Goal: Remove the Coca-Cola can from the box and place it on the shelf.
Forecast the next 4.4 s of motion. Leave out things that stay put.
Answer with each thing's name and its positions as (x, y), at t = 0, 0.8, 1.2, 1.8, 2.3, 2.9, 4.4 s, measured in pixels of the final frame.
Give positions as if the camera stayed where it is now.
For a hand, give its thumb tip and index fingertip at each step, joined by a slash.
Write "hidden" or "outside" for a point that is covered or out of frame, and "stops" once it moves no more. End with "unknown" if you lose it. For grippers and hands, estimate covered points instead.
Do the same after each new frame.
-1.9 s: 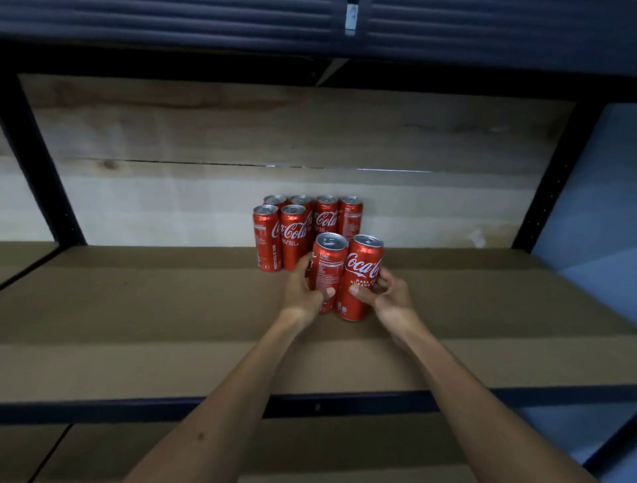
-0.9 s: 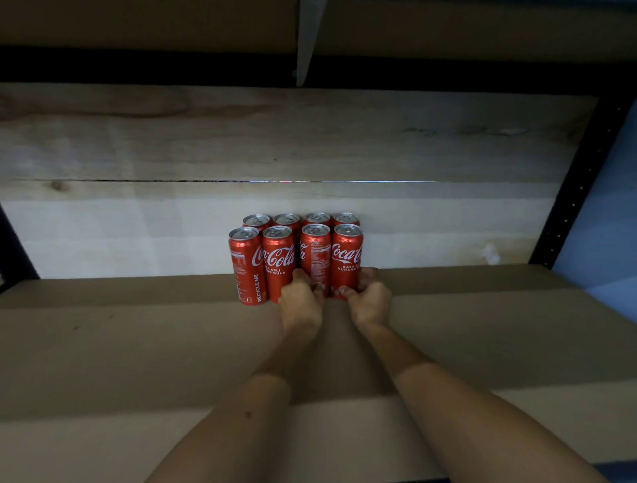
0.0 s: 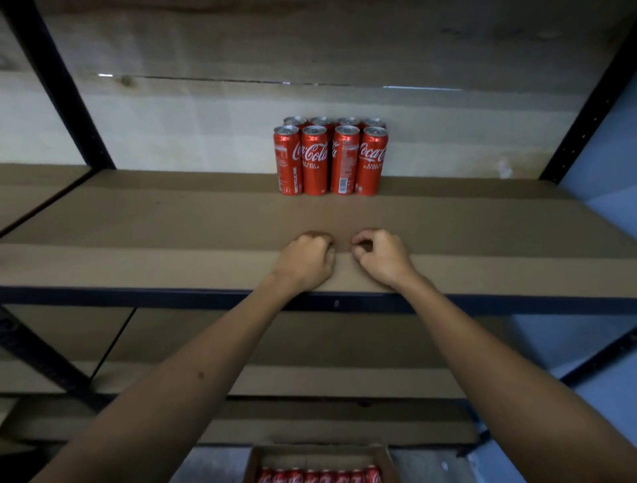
red Coca-Cola can: hidden outside outside outside outside outside (296, 469)
red Coca-Cola can: hidden outside outside outside outside outside (337, 472)
left hand: (330, 251)/(329, 246) (287, 446)/(289, 423) outside outside outside outside outside/(302, 456)
right hand: (356, 249)/(351, 245) (348, 431)/(344, 407) outside outside outside outside outside/(327, 453)

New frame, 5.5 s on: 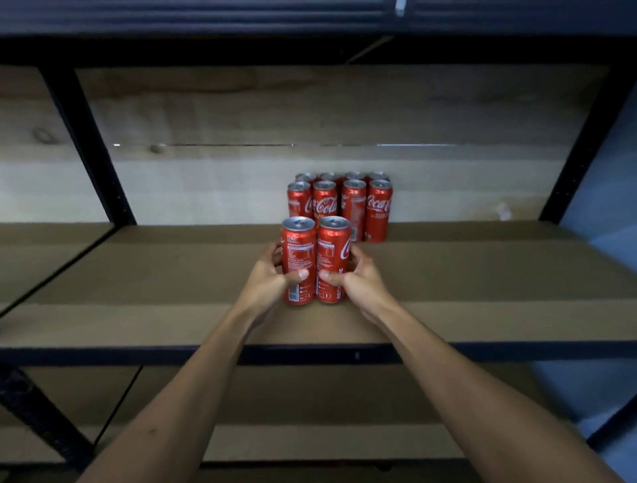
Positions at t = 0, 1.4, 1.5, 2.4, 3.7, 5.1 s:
red Coca-Cola can: (299, 260) (295, 227) stops
red Coca-Cola can: (332, 259) (322, 225) stops
left hand: (314, 274)/(295, 243) (294, 275)/(293, 259) (301, 284)/(302, 272) (308, 480)/(311, 438) outside outside
right hand: (318, 275)/(329, 244) (339, 273)/(337, 267) (338, 282)/(338, 275) (372, 469)/(365, 436) outside outside

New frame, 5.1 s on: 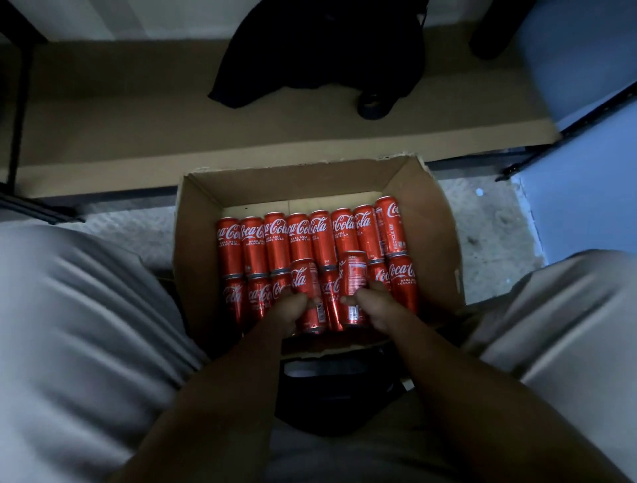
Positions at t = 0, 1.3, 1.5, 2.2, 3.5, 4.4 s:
red Coca-Cola can: (309, 296) (299, 128) outside hidden hidden hidden
red Coca-Cola can: (353, 289) (370, 105) outside hidden hidden hidden
left hand: (321, 303)/(312, 291) (325, 159)/(311, 146) (322, 4)/(288, 34) unknown
right hand: (338, 301)/(346, 285) (336, 115)/(346, 116) outside unknown

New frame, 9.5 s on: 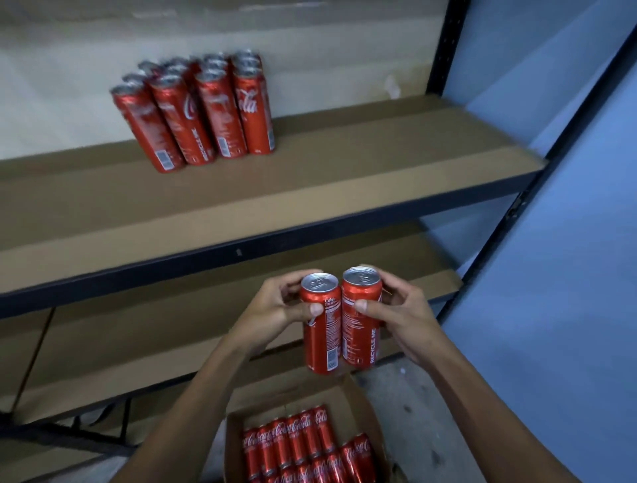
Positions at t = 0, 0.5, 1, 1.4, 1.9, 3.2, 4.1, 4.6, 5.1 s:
red Coca-Cola can: (321, 323) (272, 164) (296, 55) (282, 70) (280, 74) (270, 90) stops
red Coca-Cola can: (361, 317) (322, 155) (327, 62) (306, 78) (302, 73) (291, 86) stops
red Coca-Cola can: (312, 434) (312, 434) (312, 434) (312, 434) (312, 434) (312, 434) (312, 434) (308, 409) (311, 410)
red Coca-Cola can: (325, 429) (325, 429) (325, 429) (325, 429) (325, 429) (325, 429) (325, 429) (311, 410) (314, 410)
left hand: (326, 306)/(325, 276) (287, 155)/(281, 122) (303, 60)/(303, 39) (286, 68)/(278, 53) (285, 74)/(273, 53) (315, 277)/(318, 245) (305, 438)/(309, 436) (313, 436)/(312, 434) (314, 431)/(314, 428)
right hand: (355, 307)/(361, 269) (320, 151)/(323, 105) (320, 54)/(325, 27) (298, 70)/(303, 52) (293, 77)/(307, 53) (368, 266)/(366, 241) (342, 423)/(338, 417) (329, 432)/(329, 428) (329, 423)/(330, 426)

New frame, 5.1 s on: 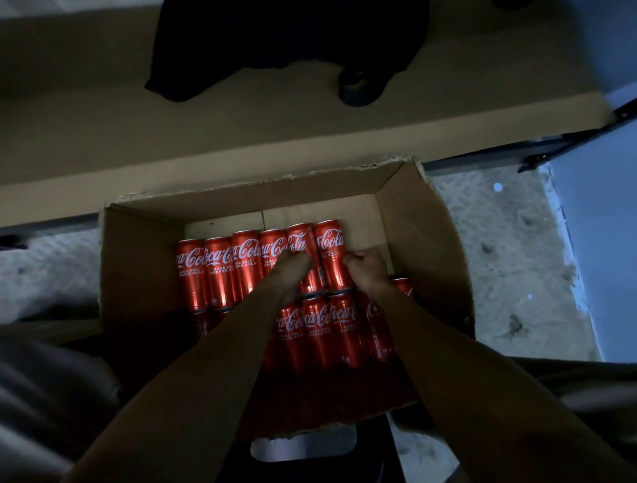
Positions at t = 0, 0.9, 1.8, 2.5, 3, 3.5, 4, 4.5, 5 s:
red Coca-Cola can: (305, 259) (309, 256) (340, 261) hidden hidden hidden hidden hidden hidden
red Coca-Cola can: (333, 256) (340, 250) (425, 251) hidden hidden hidden hidden hidden hidden
left hand: (311, 266)/(312, 260) (321, 257)/(319, 257) (343, 271)/(341, 260) unknown
right hand: (343, 256)/(342, 259) (331, 258)/(332, 259) (367, 264)/(369, 253) unknown

